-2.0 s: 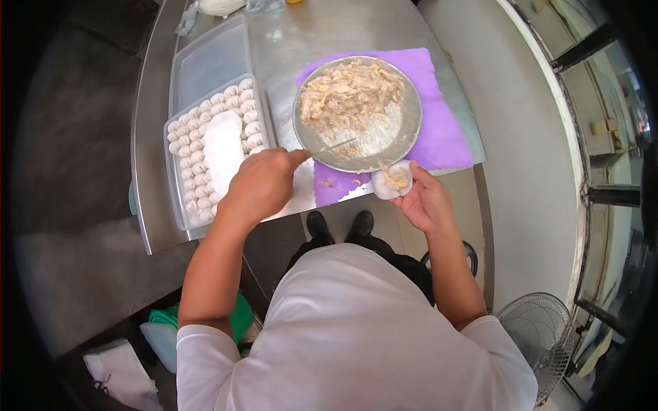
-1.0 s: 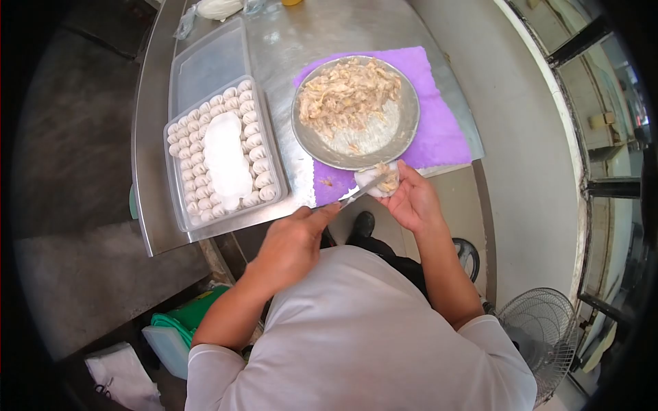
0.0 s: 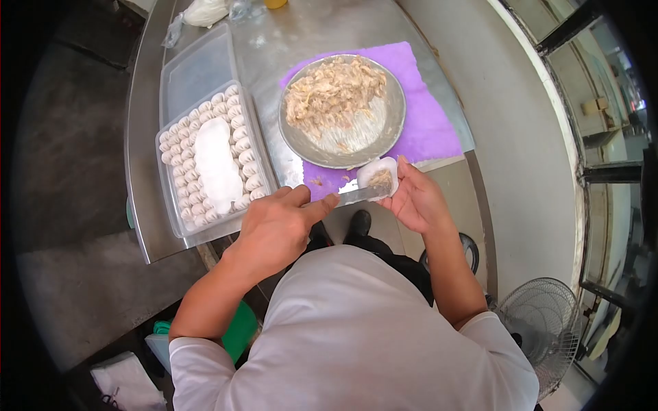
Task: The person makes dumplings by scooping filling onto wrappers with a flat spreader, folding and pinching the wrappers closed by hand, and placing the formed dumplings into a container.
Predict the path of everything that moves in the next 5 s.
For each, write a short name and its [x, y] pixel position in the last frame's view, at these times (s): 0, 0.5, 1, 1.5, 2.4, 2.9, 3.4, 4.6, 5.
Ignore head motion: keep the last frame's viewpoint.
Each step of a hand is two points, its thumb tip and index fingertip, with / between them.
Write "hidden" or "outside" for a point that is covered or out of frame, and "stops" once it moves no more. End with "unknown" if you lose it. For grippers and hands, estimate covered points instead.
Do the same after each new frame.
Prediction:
flat metal spreader: [352, 196] [332, 162] [318, 151] [335, 164] [322, 156] [287, 154] stops
white dumpling wrapper / dumpling: [378, 179] [375, 161] [373, 148] [373, 146] [378, 150] [354, 157] [313, 188] [166, 312] [158, 325]
left hand: [304, 221]/[332, 200] [281, 205]/[302, 177] [275, 192]/[291, 169] [290, 201]/[312, 178] [283, 187]/[304, 163] [333, 146]/[342, 141] [301, 215]/[307, 181] [170, 326]/[164, 295] [163, 336]/[155, 314]
right hand: [402, 157]/[376, 161] [400, 141]/[374, 138] [403, 127]/[374, 126] [402, 125]/[374, 121] [400, 126]/[373, 125] [378, 141]/[356, 135] [329, 210]/[320, 172] [200, 324]/[192, 312] [173, 337]/[161, 318]

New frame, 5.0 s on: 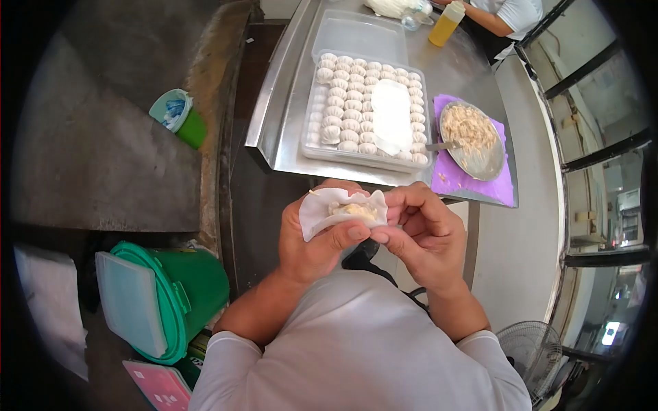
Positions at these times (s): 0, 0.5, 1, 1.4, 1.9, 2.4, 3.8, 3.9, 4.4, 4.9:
white dumpling wrapper / dumpling: [344, 212] [343, 226] [353, 232] [354, 239] [353, 228] [363, 223] [406, 242] [411, 245] [459, 251] [497, 242]
left hand: [361, 230]/[356, 192] [378, 239]/[367, 203] [386, 256]/[382, 222] [389, 260]/[384, 232] [378, 243]/[369, 213] [381, 249]/[376, 216] [402, 244]/[392, 219] [406, 247]/[396, 225] [451, 242]/[443, 231] [494, 231]/[488, 224]
right hand: [374, 237]/[383, 199] [385, 232]/[387, 219] [390, 238]/[393, 225] [392, 244]/[393, 232] [386, 246]/[390, 231] [387, 232]/[391, 222] [414, 250]/[418, 238] [423, 253]/[427, 241] [472, 255]/[473, 248] [507, 242]/[504, 236]

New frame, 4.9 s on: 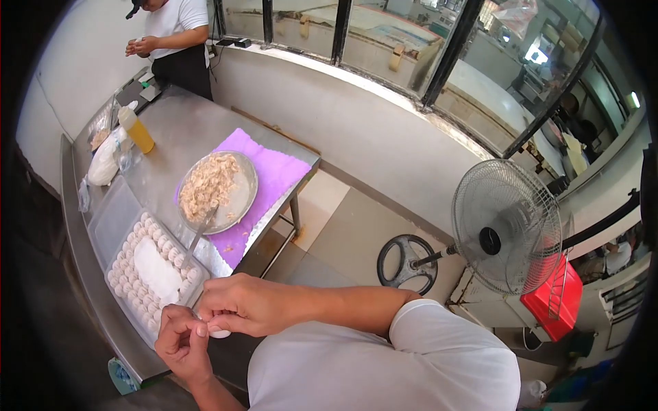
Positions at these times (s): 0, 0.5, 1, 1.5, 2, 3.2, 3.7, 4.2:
white dumpling wrapper / dumpling: [216, 328] [221, 286] [187, 285] [154, 303] [163, 296] [142, 321] [150, 323] [137, 327]
left hand: [205, 324]/[200, 324] [196, 289]/[211, 273] [177, 287]/[182, 275] [148, 310]/[143, 290] [158, 305]/[150, 286] [137, 326]/[129, 314] [141, 328]/[138, 317] [130, 332]/[125, 321]
right hand: [214, 326]/[212, 320] [218, 277]/[217, 277] [186, 290]/[173, 278] [153, 288]/[157, 283] [153, 288]/[167, 293] [128, 308]/[143, 316] [138, 316]/[149, 317] [123, 316]/[136, 323]

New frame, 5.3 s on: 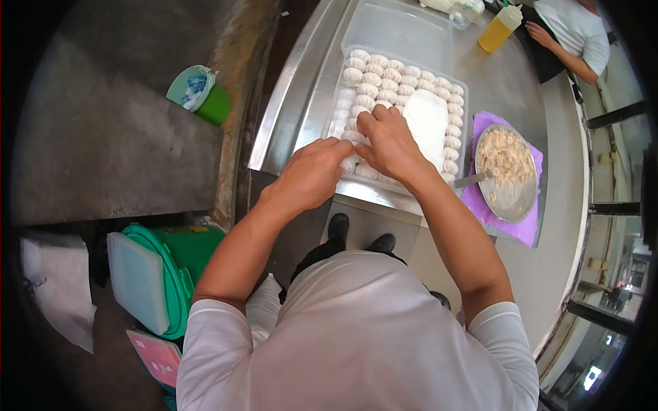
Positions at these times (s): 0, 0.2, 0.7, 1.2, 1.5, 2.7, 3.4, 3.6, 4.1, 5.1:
flat metal spreader: [471, 180] [471, 180] [471, 180] [471, 180] [471, 180] [471, 180] [471, 180] [471, 180] [479, 179] [494, 179]
white dumpling wrapper / dumpling: hidden hidden hidden hidden [420, 109] [420, 109] [453, 102] [476, 101] [510, 180] [507, 242]
left hand: [338, 170]/[349, 156] [338, 172]/[353, 157] [333, 158]/[337, 123] [354, 151]/[356, 124] [355, 148]/[355, 127] [352, 124]/[345, 109] [353, 128]/[353, 115] [386, 125]/[383, 107] [506, 200]/[510, 185] [483, 181]/[484, 174]
right hand: [360, 150]/[364, 128] [362, 145]/[366, 128] [382, 144]/[384, 136] [427, 129]/[433, 123] [421, 120]/[430, 115] [425, 111]/[424, 109] [456, 89]/[453, 87] [494, 88]/[485, 80] [529, 183]/[514, 179] [522, 239]/[512, 230]

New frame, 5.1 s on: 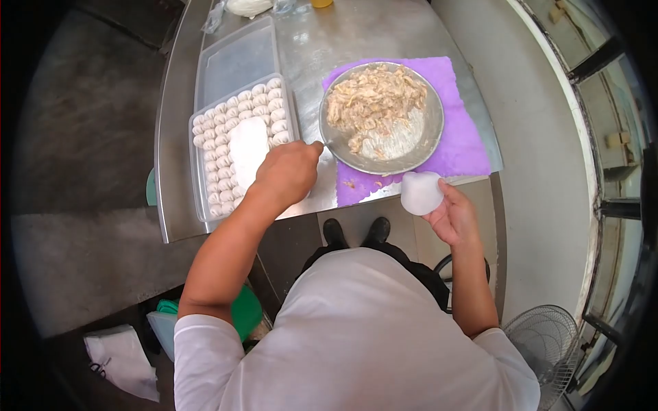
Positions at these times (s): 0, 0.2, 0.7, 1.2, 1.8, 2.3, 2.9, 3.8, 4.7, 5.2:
flat metal spreader: [329, 145] [345, 159] [353, 152] [398, 181] [397, 190] [389, 182] [357, 158] [347, 160] stops
white dumpling wrapper / dumpling: [422, 193] [414, 190] [415, 180] [419, 183] [420, 183] [421, 179] [416, 181] [302, 222] [203, 323] [197, 325]
left hand: [301, 162]/[317, 147] [309, 172]/[334, 159] [319, 169]/[334, 157] [363, 194]/[387, 182] [354, 202]/[382, 188] [342, 200]/[369, 186] [332, 181]/[345, 163] [300, 254]/[301, 202] [229, 331]/[204, 311] [213, 344]/[193, 321]
right hand: [442, 180]/[425, 175] [434, 176]/[415, 170] [437, 165]/[418, 158] [447, 167]/[424, 162] [448, 166]/[422, 164] [450, 164]/[424, 161] [434, 170]/[417, 164] [316, 249]/[304, 203] [207, 330]/[203, 324] [210, 332]/[200, 326]

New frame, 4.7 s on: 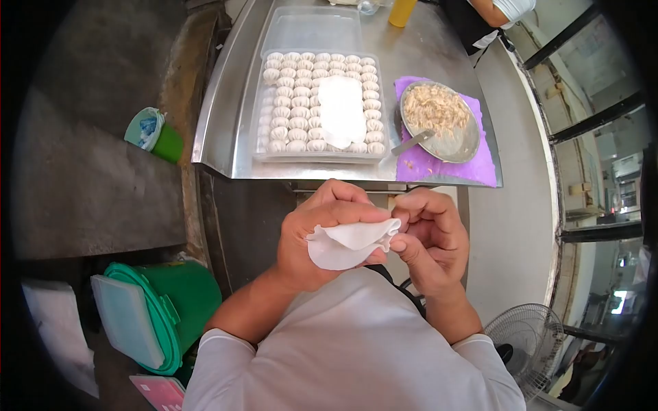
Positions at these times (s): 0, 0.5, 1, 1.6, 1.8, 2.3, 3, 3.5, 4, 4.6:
white dumpling wrapper / dumpling: [350, 242] [322, 253] [325, 245] [319, 220] [320, 222] [328, 207] [379, 194] [442, 173] [422, 149] [366, 126]
left hand: [385, 254]/[385, 211] [360, 277]/[349, 233] [363, 275]/[356, 227] [346, 241]/[336, 203] [351, 254]/[340, 207] [346, 234]/[336, 197] [382, 210]/[375, 179] [438, 166]/[435, 152] [415, 140]/[428, 139] [371, 128]/[370, 107]
right hand: [398, 234]/[399, 222] [366, 254]/[364, 239] [361, 246]/[361, 231] [351, 233]/[351, 217] [351, 229]/[354, 215] [349, 220]/[353, 207] [389, 201]/[391, 185] [446, 172]/[447, 157] [438, 151]/[434, 133] [380, 114]/[379, 132]

